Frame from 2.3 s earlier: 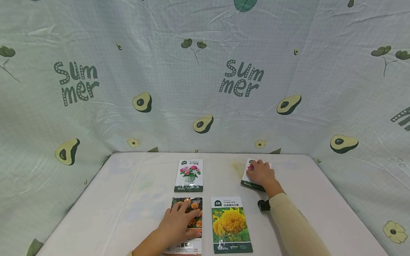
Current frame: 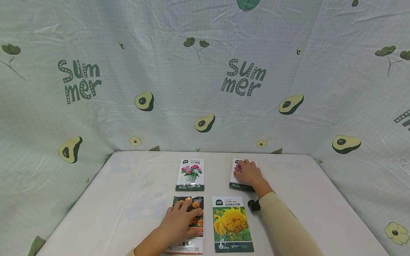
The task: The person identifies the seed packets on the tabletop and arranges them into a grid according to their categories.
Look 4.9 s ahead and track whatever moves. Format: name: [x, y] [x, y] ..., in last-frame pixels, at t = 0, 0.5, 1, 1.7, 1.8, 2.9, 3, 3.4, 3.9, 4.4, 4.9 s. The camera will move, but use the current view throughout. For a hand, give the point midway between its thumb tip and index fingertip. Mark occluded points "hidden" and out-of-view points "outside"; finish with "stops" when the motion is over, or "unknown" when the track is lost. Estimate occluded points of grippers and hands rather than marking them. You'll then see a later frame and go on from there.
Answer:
white seed packet with magenta flowers: [243, 175] [241, 175] [238, 175] [235, 175] [234, 175] [229, 176] [229, 175] [227, 176] stops
right hand: [234, 168] [231, 169] [228, 170] [225, 171] [224, 171] [218, 172] [218, 172] [216, 172] [214, 172] stops

